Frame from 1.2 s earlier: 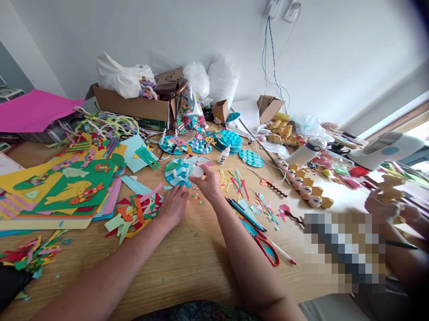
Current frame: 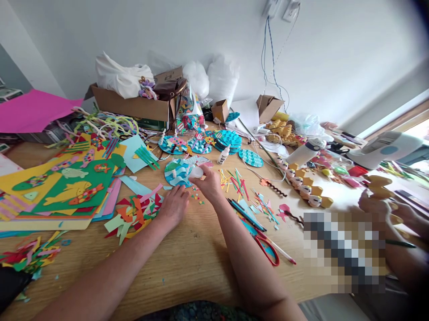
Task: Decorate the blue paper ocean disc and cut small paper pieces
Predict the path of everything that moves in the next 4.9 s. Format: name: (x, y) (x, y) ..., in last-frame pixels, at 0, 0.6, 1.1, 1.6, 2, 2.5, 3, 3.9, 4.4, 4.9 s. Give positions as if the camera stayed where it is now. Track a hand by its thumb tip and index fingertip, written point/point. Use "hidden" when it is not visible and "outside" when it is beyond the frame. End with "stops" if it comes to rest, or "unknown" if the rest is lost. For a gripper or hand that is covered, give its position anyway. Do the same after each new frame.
small glue bottle with yellow label: (196, 172) (212, 164) (221, 171) (215, 180) (200, 185) (234, 169) (234, 162) (233, 154) stops
red paper fish on dark twisted stem: (284, 211) (284, 211) (284, 211) (284, 211) (284, 211) (284, 211) (284, 211) (285, 208) (280, 199) (233, 197)
left hand: (185, 200)/(189, 194) (185, 201)/(190, 193) (197, 198)/(202, 188) (213, 195)/(209, 179) (204, 189)/(202, 183) (220, 210)/(218, 200) (213, 230)/(220, 233) (211, 230)/(216, 228) (213, 230)/(217, 227) (231, 203)/(232, 195)
right hand: (189, 178)/(193, 174) (202, 169)/(208, 166) (224, 166)/(225, 168) (218, 178)/(216, 178) (205, 194)/(205, 192) (224, 181)/(226, 171) unknown

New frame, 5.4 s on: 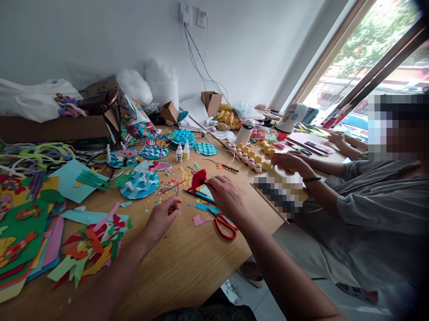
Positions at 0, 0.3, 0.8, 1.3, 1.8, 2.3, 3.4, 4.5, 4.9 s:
red paper fish on dark twisted stem: (198, 179) (202, 169) (168, 172) (161, 168) (167, 159) (159, 169) (159, 199) (166, 189) (148, 188)
left hand: (179, 209)/(183, 203) (182, 208)/(183, 208) (173, 202)/(174, 200) (164, 198)/(163, 196) (158, 205)/(156, 204) (156, 202)/(156, 202) (161, 215)/(157, 218) (162, 217)/(160, 218) (157, 203)/(157, 207)
right hand: (207, 186)/(205, 188) (201, 180)/(203, 182) (168, 184)/(170, 184) (152, 194)/(160, 193) (147, 187)/(155, 186) (147, 199)/(151, 193) (160, 211)/(153, 218) (160, 215)/(160, 215) (157, 205)/(156, 206)

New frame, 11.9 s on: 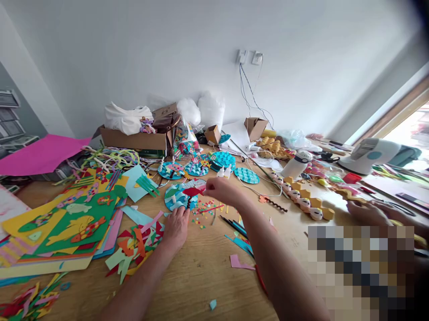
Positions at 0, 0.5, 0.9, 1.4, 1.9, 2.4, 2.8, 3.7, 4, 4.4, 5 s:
right hand: (203, 194)/(206, 195) (191, 173)/(192, 173) (200, 170)/(200, 169) (201, 171)/(202, 170) (213, 211)/(212, 214) (199, 223)/(196, 224) (198, 225)/(194, 226) stops

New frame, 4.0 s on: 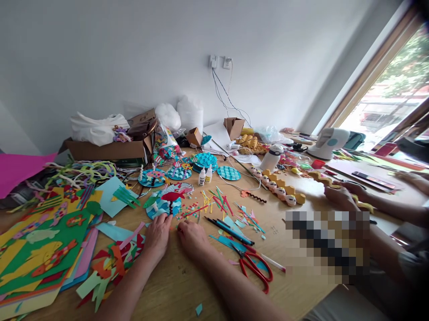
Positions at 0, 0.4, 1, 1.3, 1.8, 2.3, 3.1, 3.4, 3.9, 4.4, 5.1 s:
right hand: (181, 231)/(178, 232) (180, 232)/(178, 232) (180, 232)/(178, 232) (180, 232)/(178, 230) (179, 230)/(178, 230) (180, 229)/(178, 229) (180, 211)/(177, 211) (177, 213)/(176, 212) (176, 214)/(174, 215) (177, 214)/(173, 216) (177, 212)/(176, 214)

